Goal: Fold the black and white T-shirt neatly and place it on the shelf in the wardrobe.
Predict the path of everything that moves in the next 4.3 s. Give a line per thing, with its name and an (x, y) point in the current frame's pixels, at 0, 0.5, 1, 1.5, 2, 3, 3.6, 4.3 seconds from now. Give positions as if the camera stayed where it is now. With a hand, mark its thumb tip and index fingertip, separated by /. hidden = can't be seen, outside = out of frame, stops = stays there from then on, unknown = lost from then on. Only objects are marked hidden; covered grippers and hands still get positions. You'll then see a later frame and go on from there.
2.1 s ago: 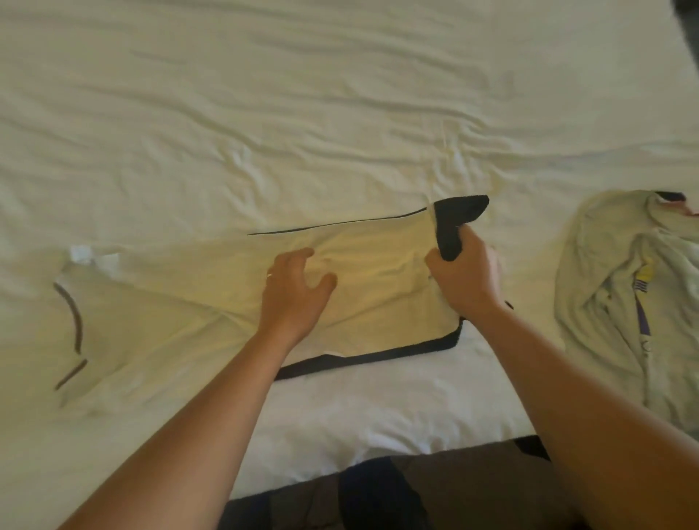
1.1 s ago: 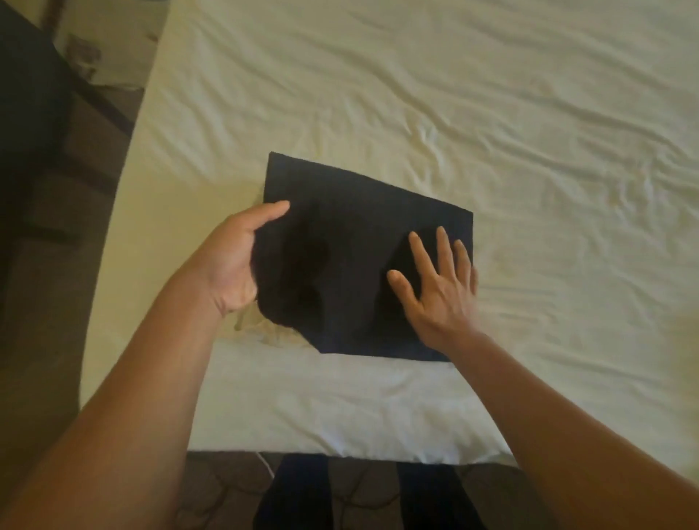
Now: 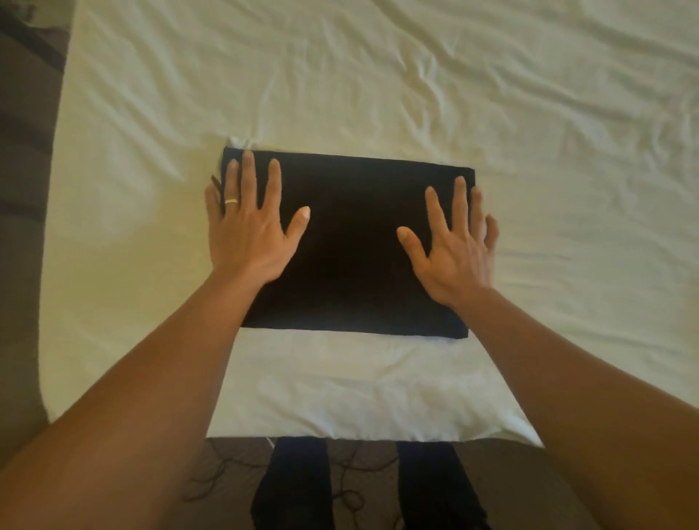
black and white T-shirt: (347, 243) (347, 245) (346, 229) (309, 193) (308, 292) (313, 296) (130, 391) hidden
left hand: (302, 206)/(268, 163) (282, 212)/(262, 158) (267, 143)/(236, 147) (210, 272)/(200, 262) (268, 334)/(246, 308) (224, 300)/(229, 293) outside unknown
right hand: (406, 228)/(432, 189) (430, 217)/(434, 178) (463, 152)/(481, 155) (456, 246)/(462, 241) (387, 314)/(393, 295) (398, 278)/(411, 264) (355, 148)/(355, 79) unknown

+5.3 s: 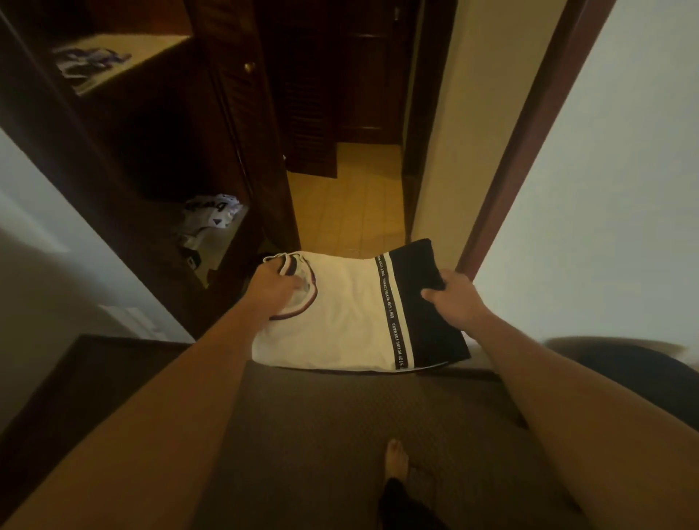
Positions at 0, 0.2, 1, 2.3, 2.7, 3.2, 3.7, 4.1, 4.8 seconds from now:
black and white T-shirt: (358, 311) (363, 259) (350, 152) (354, 89) (324, 71) (286, 68) (262, 78) (236, 95) (214, 151)
left hand: (301, 282)/(296, 270) (316, 235)/(310, 227) (322, 134)/(323, 131) (334, 77)/(335, 76) (304, 63)/(303, 66) (266, 56)/(266, 54) (247, 67)/(237, 69) (224, 89)/(215, 91) (205, 150)/(195, 146)
right hand: (423, 288)/(423, 281) (414, 235)/(413, 229) (384, 139)/(390, 132) (379, 77)/(382, 73) (341, 57)/(342, 53) (296, 53)/(295, 51) (268, 61)/(257, 56) (240, 75)/(230, 72) (220, 131)/(212, 127)

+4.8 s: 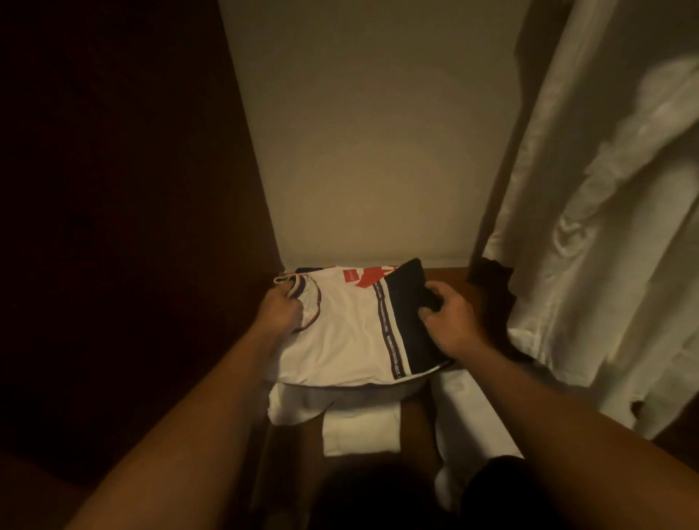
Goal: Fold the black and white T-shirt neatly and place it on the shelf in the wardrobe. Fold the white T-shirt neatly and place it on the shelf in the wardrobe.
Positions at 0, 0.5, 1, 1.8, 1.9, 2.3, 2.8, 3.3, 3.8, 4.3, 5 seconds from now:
black and white T-shirt: (358, 330) (350, 281) (349, 298) (346, 296) (347, 297) (346, 292) (346, 292) (346, 292) (346, 292) hidden hidden
left hand: (297, 314)/(307, 287) (290, 267)/(298, 250) (341, 307)/(332, 288) (345, 321)/(332, 303) (347, 321)/(334, 306) (340, 320)/(327, 308) (69, 264)/(93, 280) unknown
right hand: (424, 310)/(427, 284) (411, 263)/(415, 244) (382, 299)/(392, 277) (385, 320)/(389, 287) (388, 319)/(391, 292) (382, 307)/(382, 292) (237, 158)/(280, 203) unknown

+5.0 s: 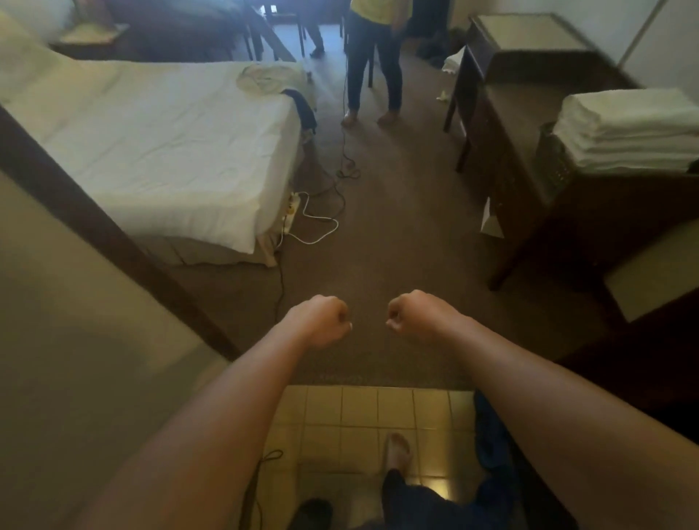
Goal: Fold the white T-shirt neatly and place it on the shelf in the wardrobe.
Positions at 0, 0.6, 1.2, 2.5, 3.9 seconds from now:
left hand: (351, 325)/(344, 324) (359, 221)/(353, 225) (319, 131)/(315, 136) (270, 44)/(267, 50) (237, 60)/(236, 64)
right hand: (390, 323)/(391, 326) (395, 213)/(396, 218) (342, 126)/(344, 132) (287, 47)/(291, 51) (253, 61)/(253, 64)

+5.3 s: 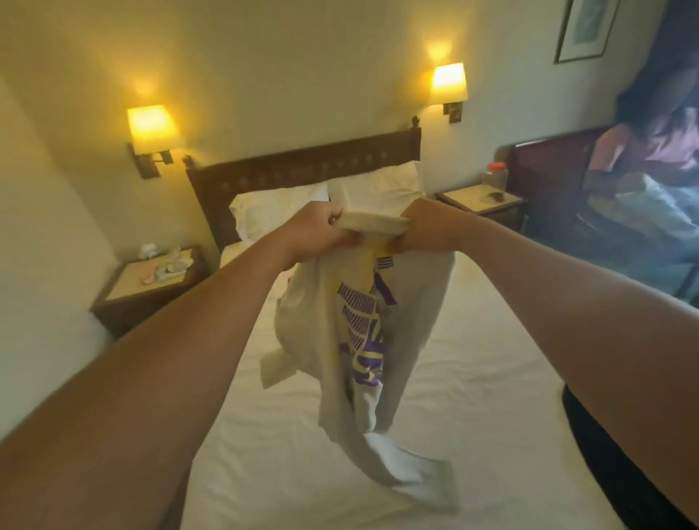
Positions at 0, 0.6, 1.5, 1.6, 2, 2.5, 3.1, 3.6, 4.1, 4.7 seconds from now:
off-white long-sleeved T-shirt with purple print: (366, 333) (299, 299) (336, 286) (340, 288) (341, 286) (308, 285) (312, 292) (298, 303) (309, 301) (407, 306)
left hand: (364, 238)/(343, 238) (256, 154)/(239, 145) (284, 168)/(263, 156) (323, 168)/(300, 152) (294, 160)/(287, 156) (256, 115)/(252, 108) (244, 120)/(241, 125) (233, 123)/(229, 125) (226, 156)/(223, 164) (334, 192)/(332, 200)
right hand: (384, 253)/(401, 243) (316, 200)/(320, 188) (345, 156)/(364, 161) (331, 145)/(355, 143) (346, 174)/(364, 175) (332, 193)/(339, 174) (303, 207)/(302, 194) (261, 204)/(289, 189) (333, 163)/(325, 172) (362, 181)/(381, 186)

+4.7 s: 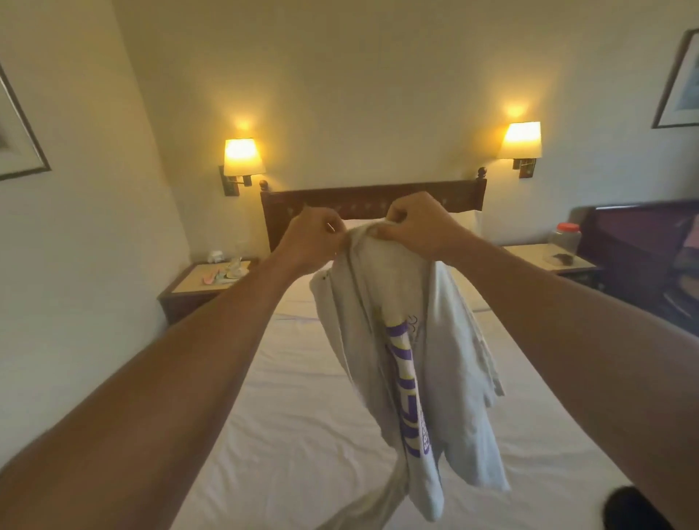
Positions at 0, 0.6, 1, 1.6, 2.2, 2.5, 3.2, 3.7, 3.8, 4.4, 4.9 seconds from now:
off-white long-sleeved T-shirt with purple print: (406, 355) (373, 383) (375, 385) (348, 216) (377, 395) (377, 485) (381, 483) (383, 480) (384, 482) (383, 481) (396, 472)
left hand: (347, 233)/(344, 240) (360, 308)/(339, 296) (316, 302)/(321, 302) (270, 133)/(278, 124) (288, 447)/(292, 443) outside outside outside outside (395, 412)/(390, 400) (402, 395)/(399, 394)
right hand: (371, 227)/(391, 234) (444, 318)/(456, 323) (470, 336)/(464, 337) (431, 178)/(428, 183) (455, 454)/(455, 445) outside outside outside outside (443, 403)/(444, 406) (460, 391)/(461, 392)

